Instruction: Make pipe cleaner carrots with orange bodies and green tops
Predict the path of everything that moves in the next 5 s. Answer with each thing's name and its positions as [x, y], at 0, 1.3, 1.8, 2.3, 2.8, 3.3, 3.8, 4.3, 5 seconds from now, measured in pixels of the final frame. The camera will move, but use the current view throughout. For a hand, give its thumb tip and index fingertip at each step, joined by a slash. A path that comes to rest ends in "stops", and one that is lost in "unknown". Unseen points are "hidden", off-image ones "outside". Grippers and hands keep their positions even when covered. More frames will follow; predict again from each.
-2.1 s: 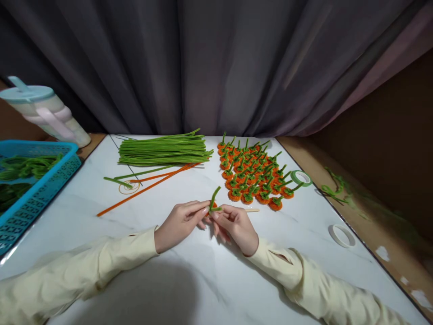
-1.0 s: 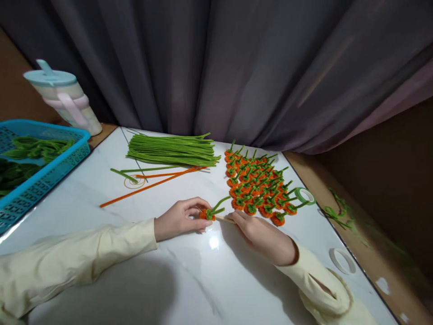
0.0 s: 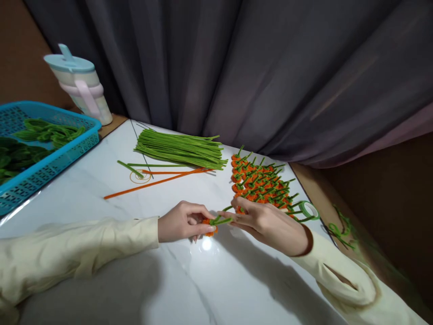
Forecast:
orange and green pipe cleaner carrot: [212, 223] [212, 221] [213, 222] [211, 219] [214, 221] [214, 221] [212, 221] [212, 220] [220, 234]
thin wooden stick: [233, 223] [228, 230] [226, 231] [223, 232] [234, 248] [247, 267] [255, 264] [239, 228] [244, 227]
left hand: [215, 230]/[212, 224] [208, 226]/[216, 220] [208, 226]/[216, 220] [209, 225]/[213, 218] [210, 227]/[214, 222] [208, 226]/[216, 221] [211, 233]/[217, 219] [210, 220]/[213, 216] [215, 241]/[219, 232]
right hand: [234, 220]/[219, 212] [237, 235]/[219, 221] [242, 238]/[215, 216] [228, 234]/[216, 219] [223, 234]/[217, 234] [221, 227]/[216, 232] [220, 225]/[218, 232] [234, 220]/[236, 217] [229, 245]/[224, 240]

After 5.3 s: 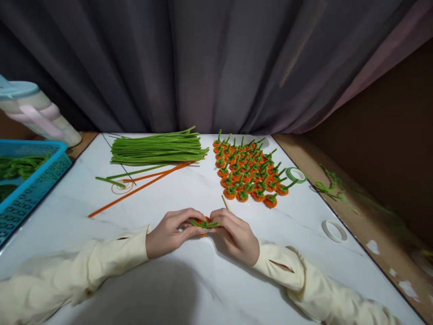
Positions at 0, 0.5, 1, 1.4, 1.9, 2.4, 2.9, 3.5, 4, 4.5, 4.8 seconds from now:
orange and green pipe cleaner carrot: [206, 225] [205, 223] [206, 229] [206, 242] [204, 220] [207, 226] [206, 220] [206, 226] [205, 229] [208, 227] [206, 226]
thin wooden stick: [228, 207] [226, 204] [228, 209] [230, 217] [224, 203] [227, 210] [225, 205] [226, 210] stops
left hand: [204, 229]/[206, 223] [201, 222]/[205, 222] [205, 226]/[207, 227] [211, 232]/[208, 233] [207, 214]/[205, 214] [201, 225]/[210, 227] [205, 216]/[209, 207] [205, 228]/[210, 222] [203, 230]/[209, 229] [201, 231]/[210, 225] [200, 219]/[201, 222]
right hand: [216, 227]/[209, 231] [214, 221]/[214, 222] [218, 227]/[214, 233] [226, 243]/[212, 246] [220, 220]/[215, 222] [212, 224]/[212, 234] [212, 219]/[214, 226] [206, 228]/[213, 233] [205, 231]/[214, 234] [211, 228]/[217, 236] [210, 227]/[216, 234]

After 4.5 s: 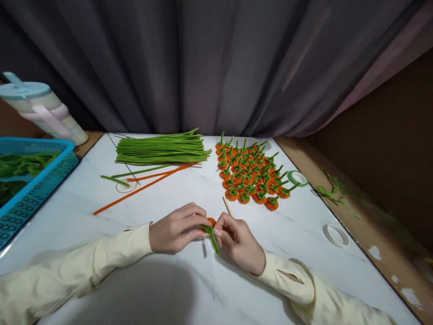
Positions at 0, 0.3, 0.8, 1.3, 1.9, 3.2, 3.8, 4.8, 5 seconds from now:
orange and green pipe cleaner carrot: [210, 227] [208, 226] [209, 232] [207, 235] [204, 239] [203, 246] [209, 225] [205, 231] [206, 228]
left hand: [204, 231]/[212, 226] [202, 219]/[203, 222] [208, 231]/[203, 236] [206, 228]/[201, 234] [208, 227]/[199, 238] [209, 239]/[198, 242] [209, 225]/[215, 222] [209, 230]/[207, 227] [209, 226]/[205, 223]
right hand: [213, 228]/[219, 236] [212, 228]/[218, 234] [211, 232]/[217, 238] [211, 232]/[215, 239] [212, 233]/[215, 239] [211, 239]/[214, 251] [219, 222]/[218, 232] [224, 227]/[213, 229] [221, 225]/[215, 229]

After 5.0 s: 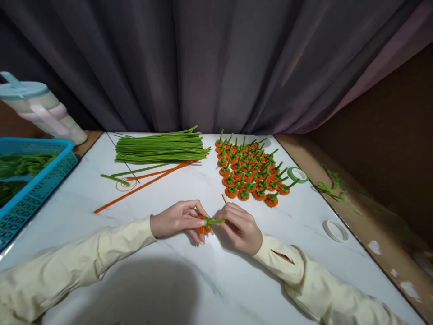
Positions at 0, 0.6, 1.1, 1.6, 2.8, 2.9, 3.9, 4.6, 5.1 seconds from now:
orange and green pipe cleaner carrot: [206, 225] [204, 229] [202, 231] [205, 235] [200, 258] [200, 258] [187, 239] [185, 239] [185, 242]
thin wooden stick: [225, 201] [229, 206] [236, 226] [246, 243] [221, 254] [221, 253] [209, 213] [214, 228] [206, 221]
left hand: [208, 222]/[204, 220] [206, 226]/[205, 222] [203, 227]/[205, 223] [207, 235]/[208, 227] [205, 266]/[201, 244] [204, 263]/[200, 243] [190, 243]/[189, 225] [186, 242]/[188, 224] [188, 252]/[190, 230]
right hand: [221, 221]/[214, 225] [215, 224]/[214, 227] [229, 210]/[227, 208] [255, 248]/[239, 224] [224, 258]/[210, 237] [225, 255]/[213, 233] [217, 221]/[203, 207] [221, 230]/[206, 208] [209, 226]/[204, 216]

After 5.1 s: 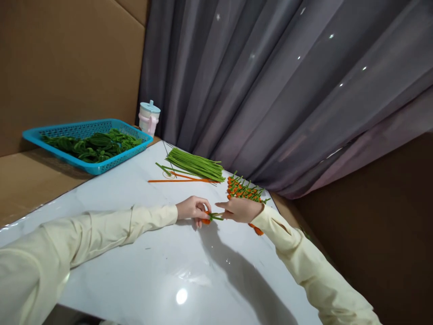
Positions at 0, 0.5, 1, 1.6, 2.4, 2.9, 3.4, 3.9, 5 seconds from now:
orange and green pipe cleaner carrot: [208, 218] [208, 216] [209, 218] [211, 222] [209, 226] [210, 235] [211, 235] [219, 227] [217, 227]
thin wooden stick: [221, 214] [220, 221] [220, 230] [231, 245] hidden hidden hidden hidden hidden
left hand: [213, 219]/[210, 215] [210, 219]/[209, 217] [208, 220]/[210, 221] [209, 221]/[211, 222] [209, 222]/[212, 223] [211, 231]/[213, 231] [212, 231]/[213, 232] [218, 234]/[216, 234] [216, 223]/[216, 227]
right hand: [223, 216]/[219, 212] [219, 219]/[216, 222] [214, 221]/[214, 231] [218, 226]/[210, 226] [220, 231]/[217, 224] [216, 238]/[218, 236] [220, 238]/[220, 238] [221, 228]/[220, 229] [224, 228]/[221, 231]

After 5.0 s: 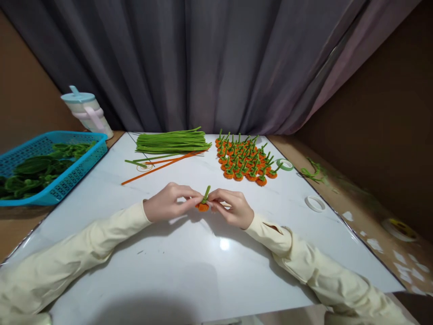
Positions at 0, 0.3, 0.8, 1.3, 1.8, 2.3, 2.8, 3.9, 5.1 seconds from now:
orange and green pipe cleaner carrot: [204, 203] [203, 203] [203, 203] [203, 209] [201, 211] [202, 214] [203, 209] stops
thin wooden stick: hidden hidden hidden hidden [210, 204] [211, 204] [226, 206] hidden hidden
left hand: [200, 201]/[204, 203] [207, 197]/[208, 202] [205, 203]/[206, 199] [205, 210]/[207, 206] [205, 213]/[207, 210] [204, 218]/[206, 213] [205, 210]/[204, 206] [211, 199]/[206, 206] [202, 211]/[206, 211]
right hand: [211, 202]/[209, 206] [214, 203]/[207, 206] [217, 203]/[207, 204] [212, 211]/[206, 208] [214, 211]/[207, 213] [209, 212]/[211, 218] [211, 208]/[212, 215] [214, 207]/[213, 212] [213, 208]/[207, 206]

